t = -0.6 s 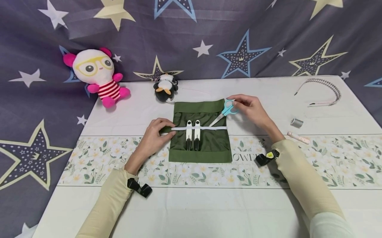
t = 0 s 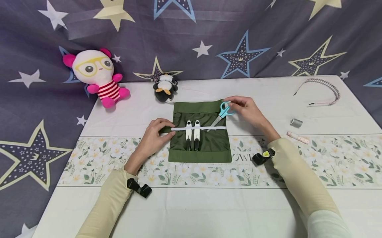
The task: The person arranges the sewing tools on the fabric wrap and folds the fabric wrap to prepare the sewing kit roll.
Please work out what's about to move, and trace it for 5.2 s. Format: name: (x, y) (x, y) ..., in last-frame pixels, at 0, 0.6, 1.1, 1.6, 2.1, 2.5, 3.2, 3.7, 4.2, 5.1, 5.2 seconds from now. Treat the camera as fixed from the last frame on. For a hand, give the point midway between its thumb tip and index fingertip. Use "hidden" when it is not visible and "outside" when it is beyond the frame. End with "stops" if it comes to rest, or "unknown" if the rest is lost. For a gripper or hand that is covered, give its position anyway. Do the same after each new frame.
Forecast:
blue-handled scissors: (221, 116) (216, 116) (212, 117) (210, 118) (209, 120) (209, 122) (209, 124) stops
right hand: (223, 102) (216, 103) (212, 103) (207, 105) (204, 108) (203, 109) (203, 112) (202, 114) (203, 115) (226, 109) (233, 109)

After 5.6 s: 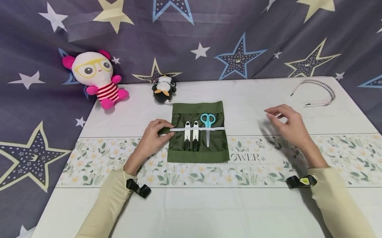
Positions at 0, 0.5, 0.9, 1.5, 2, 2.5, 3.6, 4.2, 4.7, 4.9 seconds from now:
pale pink stick tool: (295, 137) (295, 137) (295, 137) (295, 137) (295, 137) (295, 136) (288, 130) (273, 124) (258, 119) (253, 117)
right hand: (262, 113) (295, 122) (297, 135) (295, 139) (297, 137) (298, 136) (291, 127) (276, 120) (261, 115) (256, 113)

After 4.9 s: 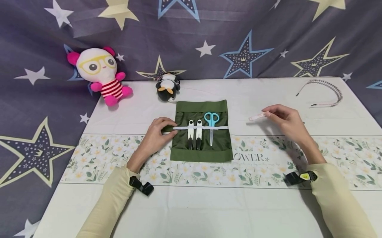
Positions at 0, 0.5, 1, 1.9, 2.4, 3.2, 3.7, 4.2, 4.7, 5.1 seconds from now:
pale pink stick tool: (258, 117) (247, 112) (231, 110) (202, 110) (193, 113) (185, 119) (183, 119) (182, 120) stops
right hand: (260, 113) (247, 108) (231, 105) (202, 104) (192, 107) (183, 113) (180, 112) unknown

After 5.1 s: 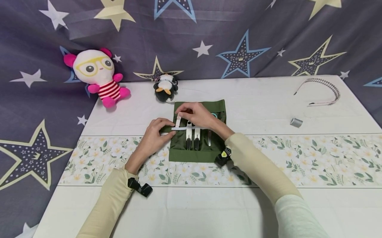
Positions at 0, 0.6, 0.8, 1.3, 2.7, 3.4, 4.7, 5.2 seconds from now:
pale pink stick tool: (178, 122) (178, 124) (178, 124) (177, 125) stops
right hand: (174, 114) (173, 116) (174, 115) (175, 117) (173, 122) (172, 123) (196, 112) (238, 109)

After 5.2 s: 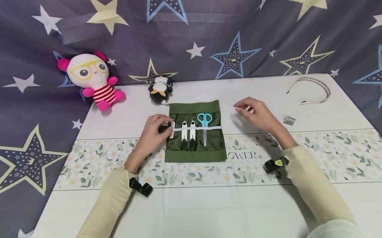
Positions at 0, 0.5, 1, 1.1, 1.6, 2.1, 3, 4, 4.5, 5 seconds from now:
gray thread spool: (289, 121) (289, 120) (288, 120) (289, 120) (289, 120) (288, 119) (271, 120) (248, 115) (235, 115) (220, 117)
left hand: (170, 124) (188, 125) (198, 127) (200, 127) (207, 128) stops
right hand: (232, 109) (277, 111) (289, 117) (289, 118) (289, 119) (288, 118) (270, 117) (246, 113) (232, 112) (219, 114)

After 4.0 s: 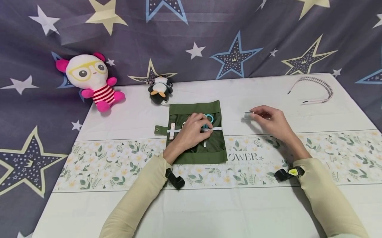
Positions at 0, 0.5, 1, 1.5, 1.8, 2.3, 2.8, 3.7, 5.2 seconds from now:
gray thread spool: (249, 116) (235, 116) (221, 118) (219, 121) (217, 122) (216, 123) (216, 123) (216, 125) (216, 126)
right hand: (247, 114) (233, 113) (219, 115) (215, 117) (213, 119) (211, 119) stops

